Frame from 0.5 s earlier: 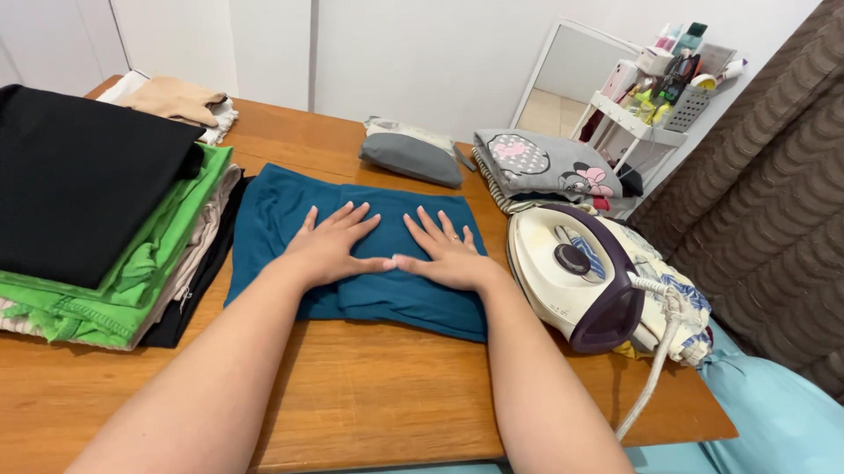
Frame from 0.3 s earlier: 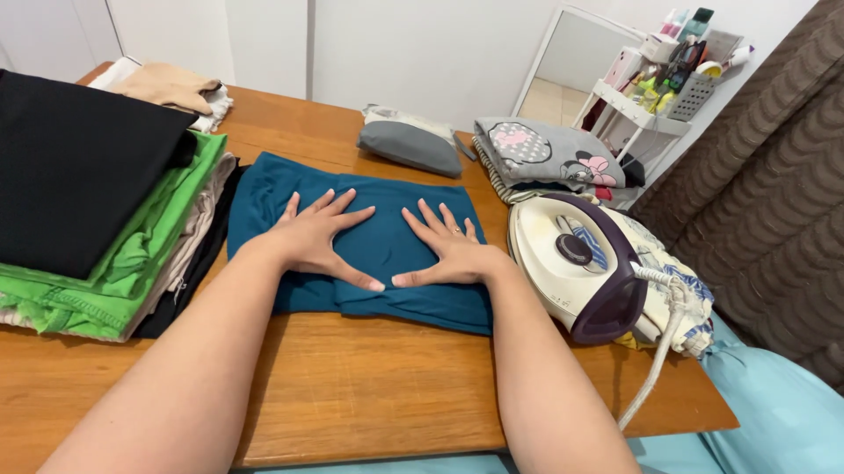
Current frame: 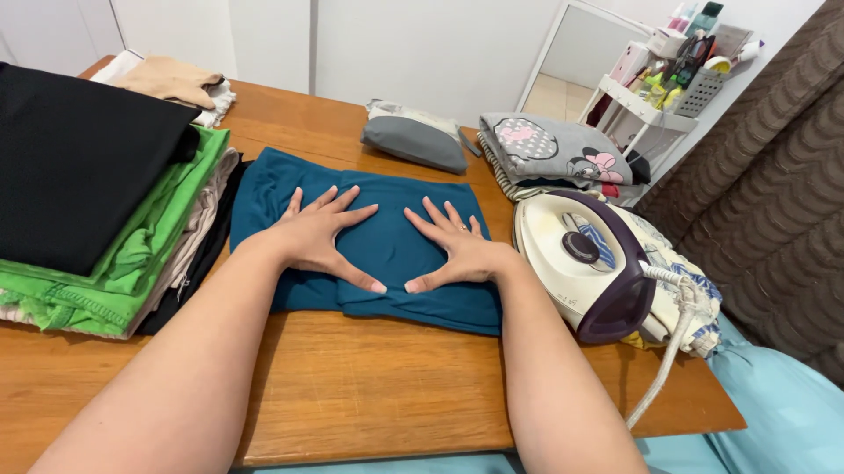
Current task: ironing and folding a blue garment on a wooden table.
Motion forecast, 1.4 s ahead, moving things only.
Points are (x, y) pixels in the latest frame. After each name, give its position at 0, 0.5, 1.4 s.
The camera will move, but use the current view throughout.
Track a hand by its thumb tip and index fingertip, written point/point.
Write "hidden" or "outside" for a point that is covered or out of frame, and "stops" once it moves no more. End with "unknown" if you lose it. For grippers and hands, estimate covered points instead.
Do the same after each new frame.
left hand: (367, 305)/(371, 209) (368, 293)/(356, 194) (365, 290)/(346, 191)
right hand: (414, 300)/(408, 212) (425, 203)/(434, 157) (422, 215)/(435, 189)

